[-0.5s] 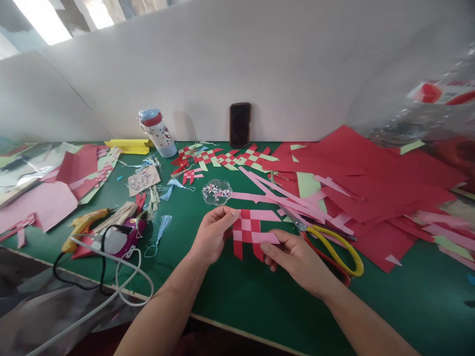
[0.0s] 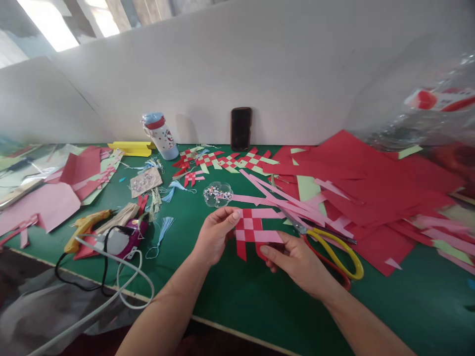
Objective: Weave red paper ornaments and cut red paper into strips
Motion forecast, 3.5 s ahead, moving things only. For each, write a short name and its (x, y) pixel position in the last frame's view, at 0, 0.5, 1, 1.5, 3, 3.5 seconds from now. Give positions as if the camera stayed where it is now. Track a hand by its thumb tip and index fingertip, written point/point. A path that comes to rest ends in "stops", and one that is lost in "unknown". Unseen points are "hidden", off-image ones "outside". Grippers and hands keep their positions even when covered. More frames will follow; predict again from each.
large red and pink woven paper fish: (251, 228) (244, 221) (210, 200) (226, 226) (214, 203) (205, 195)
small red and pink woven paper fish: (192, 178) (192, 178) (192, 178) (192, 178) (209, 168) (236, 205)
left hand: (241, 212)/(240, 215) (245, 219)/(238, 209) (209, 200)/(203, 194) (220, 227)/(222, 211) (213, 200)/(216, 196) (212, 198)/(209, 190)
right hand: (259, 246)/(258, 246) (259, 245)/(258, 243) (259, 238)/(255, 234) (208, 184)/(200, 183) (207, 163)/(210, 160) (233, 193)/(236, 191)

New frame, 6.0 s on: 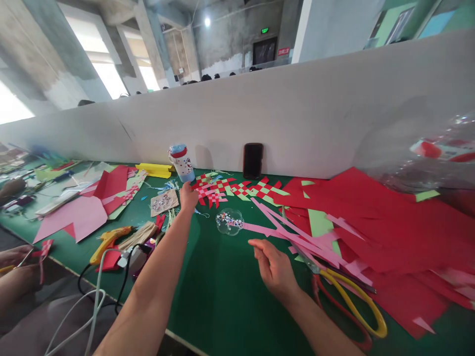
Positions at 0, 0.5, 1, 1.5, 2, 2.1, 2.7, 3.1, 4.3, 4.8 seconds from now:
small red and pink woven paper fish: (215, 197) (215, 197) (215, 197) (216, 191) (241, 275) (239, 278) (238, 275) (238, 275) (243, 281) (243, 281)
right hand: (257, 250)/(249, 243) (261, 246)/(252, 240) (258, 248)/(249, 241) (256, 249)/(246, 242) (274, 240)/(266, 233) (269, 241)/(260, 234) (243, 297)/(236, 273) (248, 294)/(238, 278) outside unknown

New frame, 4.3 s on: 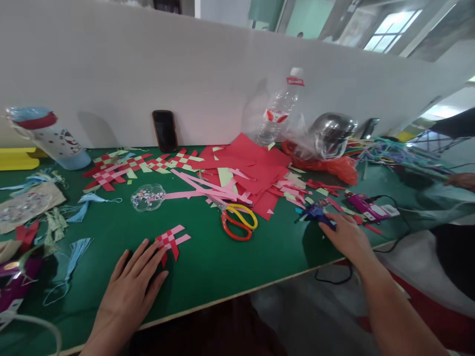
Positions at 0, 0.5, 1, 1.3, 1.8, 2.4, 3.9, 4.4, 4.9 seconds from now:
blue hot glue gun: (318, 215) (289, 221) (251, 230) stops
left hand: (160, 269)/(165, 249) (149, 249)/(157, 233) (132, 200)/(138, 200) (141, 199)/(146, 197) (129, 194)/(137, 192) (136, 191)/(141, 191) (140, 191)/(144, 195) (129, 195)/(138, 192) (142, 191)/(138, 188)

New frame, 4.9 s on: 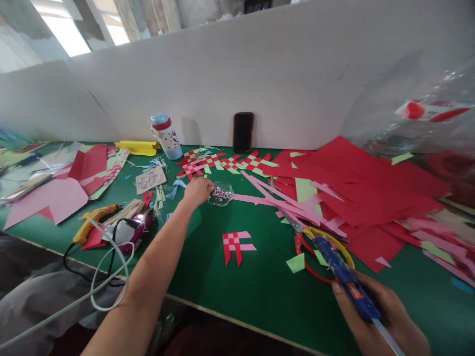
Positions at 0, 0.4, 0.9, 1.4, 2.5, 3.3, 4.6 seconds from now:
blue hot glue gun: (344, 277) (343, 276) (344, 277) (344, 277) (359, 339) (339, 329) (341, 333)
small googly eye: hidden hidden hidden (216, 185) (278, 269) stops
left hand: (214, 189)/(211, 185) (209, 187)/(212, 188) (217, 183)/(214, 183) (215, 182)/(216, 184) (284, 274)/(279, 267) (276, 274)/(278, 268) (277, 277)/(279, 271)
right hand: (339, 287)/(349, 277) (337, 286)/(349, 275) (340, 287)/(349, 275) (338, 286)/(349, 276) (342, 333)/(341, 311) (329, 330)/(328, 309) (329, 332)/(328, 314)

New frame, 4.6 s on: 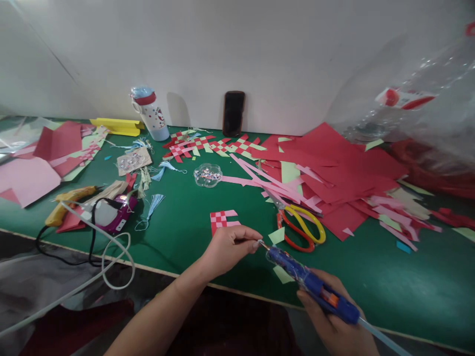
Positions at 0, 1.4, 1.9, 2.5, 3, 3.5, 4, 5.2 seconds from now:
blue hot glue gun: (312, 283) (376, 299) outside (432, 260) hidden hidden hidden hidden
small googly eye: (260, 241) (258, 240) (240, 250) (224, 248) (205, 228) (213, 211) (220, 216) (210, 211)
left hand: (260, 246)/(262, 241) (263, 241)/(260, 237) (239, 250)/(238, 246) (224, 247)/(223, 245) (207, 230)/(207, 228) (214, 213)/(212, 211) (219, 218)/(219, 215) (213, 243)/(216, 228)
right hand: (301, 286)/(302, 273) (355, 299)/(341, 282) (460, 258)/outside (282, 249)/(278, 249) (230, 233)/(225, 229) (214, 210)/(213, 213) (220, 212)/(217, 220) (211, 209)/(211, 209)

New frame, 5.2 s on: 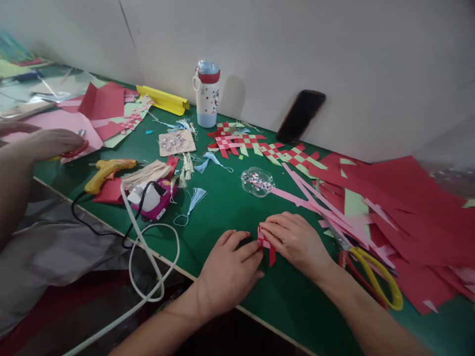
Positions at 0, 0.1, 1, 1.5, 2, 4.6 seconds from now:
small red and pink woven paper fish: (267, 242) (265, 242) (265, 241) (266, 242) (270, 241) (238, 148)
left hand: (263, 272)/(267, 253) (263, 271)/(266, 252) (262, 270)/(265, 253) (263, 271)/(266, 252) (255, 259)/(265, 245) (235, 152)/(229, 145)
right hand: (265, 228)/(261, 226) (263, 229)/(259, 225) (265, 229)/(259, 222) (268, 235)/(257, 230) (292, 230)/(282, 224) (321, 245)/(307, 242)

